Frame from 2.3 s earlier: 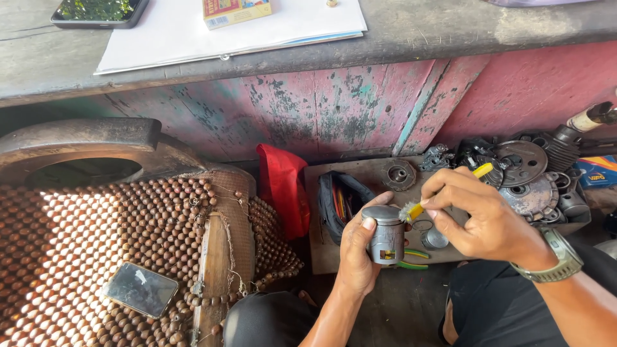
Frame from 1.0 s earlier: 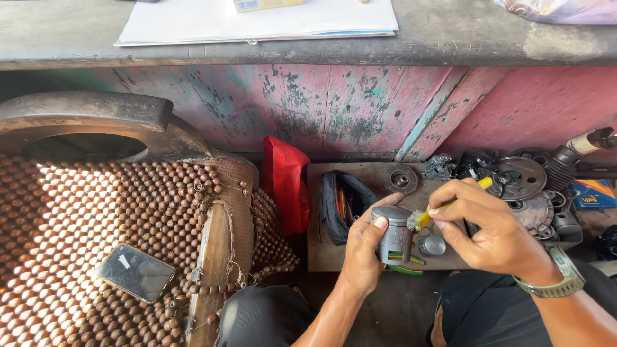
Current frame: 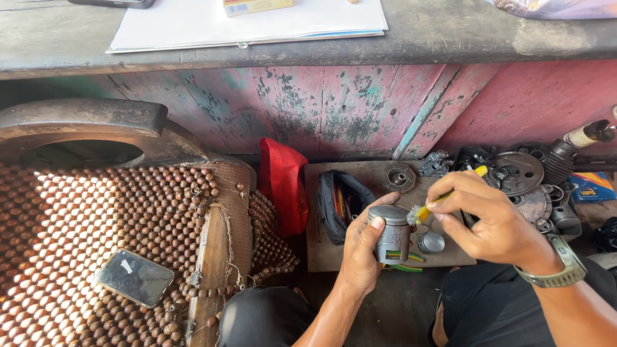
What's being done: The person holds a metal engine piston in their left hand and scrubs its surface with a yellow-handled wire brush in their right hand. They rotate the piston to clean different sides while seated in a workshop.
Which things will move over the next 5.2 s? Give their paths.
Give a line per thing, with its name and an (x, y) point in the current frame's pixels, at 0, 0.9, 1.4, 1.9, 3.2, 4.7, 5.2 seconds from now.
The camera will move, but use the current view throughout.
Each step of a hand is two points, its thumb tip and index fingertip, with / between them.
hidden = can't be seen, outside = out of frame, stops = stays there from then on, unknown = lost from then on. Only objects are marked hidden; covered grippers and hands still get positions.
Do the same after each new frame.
yellow-handled wire brush: (424, 213) (423, 212) (420, 217) (420, 220) (422, 215) (428, 220) (421, 230)
right hand: (437, 212)/(437, 214) (435, 212)/(436, 215) (433, 216)/(435, 221) (431, 219)/(433, 225) (434, 215)/(435, 218) (440, 219)/(440, 222) (435, 230)/(433, 231)

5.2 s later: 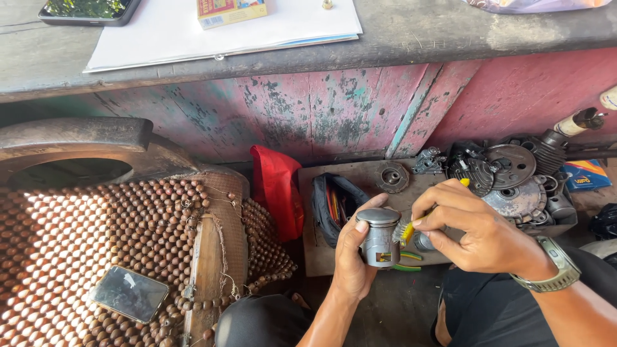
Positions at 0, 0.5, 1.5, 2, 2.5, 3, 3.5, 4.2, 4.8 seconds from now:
metal engine piston: (380, 237) (379, 236) (375, 235) (379, 237) (374, 219) (377, 222) (382, 225) stops
yellow-handled wire brush: (409, 230) (410, 225) (403, 237) (411, 223) (437, 190) (419, 201) (414, 202) (408, 203) (408, 202)
left hand: (364, 223)/(386, 197) (367, 223)/(385, 196) (361, 221)/(382, 196) (367, 226)/(387, 198) (396, 224)/(355, 184) (400, 228)/(360, 187) (408, 241)/(368, 192) (412, 241)/(361, 190) (402, 235)/(367, 192)
right hand: (423, 230)/(421, 230) (423, 222)/(422, 224) (415, 233)/(414, 234) (424, 218)/(422, 219) (434, 194)/(430, 184) (410, 214)/(403, 194) (401, 227)/(400, 192) (397, 233)/(392, 193) (399, 227)/(394, 192)

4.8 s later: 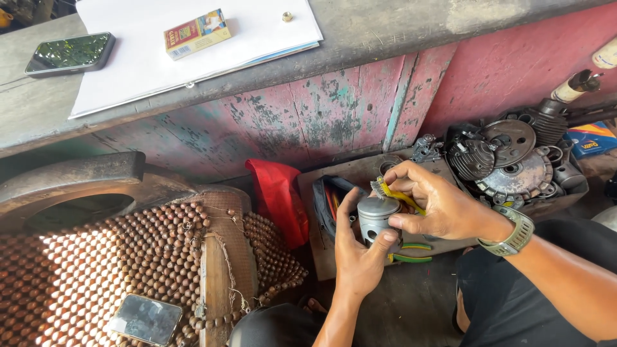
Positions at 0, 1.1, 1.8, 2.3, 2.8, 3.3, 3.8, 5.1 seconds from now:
metal engine piston: (378, 220) (377, 225) (378, 228) (378, 231) (377, 231) (402, 230) (465, 237) (481, 217)
yellow-handled wire brush: (398, 196) (399, 196) (400, 196) (401, 196) (402, 198) (435, 201) (510, 212) (551, 191)
left hand: (392, 230)/(357, 191) (371, 219)/(368, 189) (365, 221)/(372, 189) (363, 224)/(373, 192) (359, 223)/(378, 192) (382, 219)/(403, 192) (451, 223)/(471, 198) (470, 206)/(471, 179)
right hand: (392, 222)/(383, 188) (390, 223)/(383, 188) (391, 222)/(385, 191) (392, 223)/(386, 191) (393, 221)/(385, 192) (420, 222)/(416, 194) (487, 236)/(487, 206) (513, 219)/(532, 176)

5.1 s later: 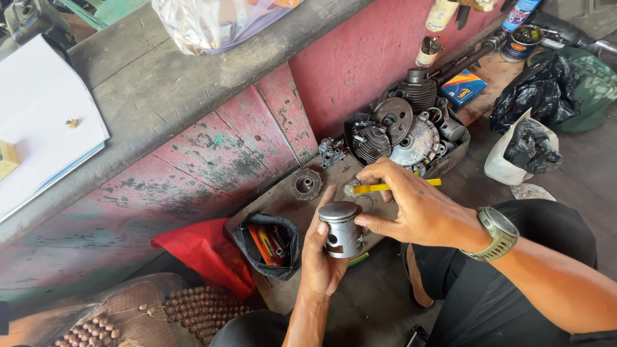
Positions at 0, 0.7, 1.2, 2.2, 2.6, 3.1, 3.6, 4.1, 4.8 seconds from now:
metal engine piston: (340, 229) (338, 233) (334, 230) (328, 231) (329, 230) (328, 228) (303, 232) (309, 237) (320, 238)
yellow-handled wire brush: (380, 187) (377, 190) (387, 179) (363, 210) (351, 221) (350, 215) (319, 216) (327, 222) (339, 225)
left hand: (325, 225)/(334, 189) (321, 227)/(332, 190) (312, 222)/(326, 190) (309, 230)/(314, 189) (308, 226)/(318, 190) (306, 224)/(321, 188) (277, 226)/(299, 191) (284, 231)/(308, 196) (301, 234)/(318, 198)
right hand: (360, 224)/(361, 179) (357, 225)/(358, 182) (374, 201)/(377, 158) (360, 217)/(355, 210) (354, 222)/(353, 220) (354, 215)/(351, 213) (326, 221)/(322, 214) (335, 227)/(331, 219) (346, 227)/(343, 225)

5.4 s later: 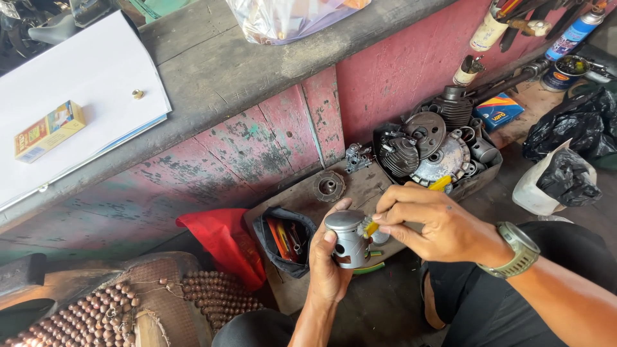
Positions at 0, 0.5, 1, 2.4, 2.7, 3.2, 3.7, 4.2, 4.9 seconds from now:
metal engine piston: (349, 239) (355, 239) (342, 242) (336, 249) (338, 246) (326, 249) (329, 247) (323, 246) (315, 233)
yellow-handled wire brush: (374, 227) (375, 228) (395, 202) (391, 209) (392, 209) (378, 210) (378, 225) (381, 223) (360, 202)
left hand: (332, 232)/(349, 201) (339, 231)/(354, 198) (317, 235)/(348, 207) (302, 231)/(353, 220) (305, 229)/(353, 217) (296, 242)/(337, 219) (304, 237)/(340, 218) (295, 236)/(335, 205) (294, 224)/(320, 192)
right hand: (382, 228)/(382, 228) (384, 233)/(381, 229) (391, 213)/(381, 196) (385, 221)/(376, 200) (388, 221)/(376, 198) (373, 220)/(372, 205) (375, 233)/(370, 223) (375, 232)/(369, 221) (357, 210)/(353, 201)

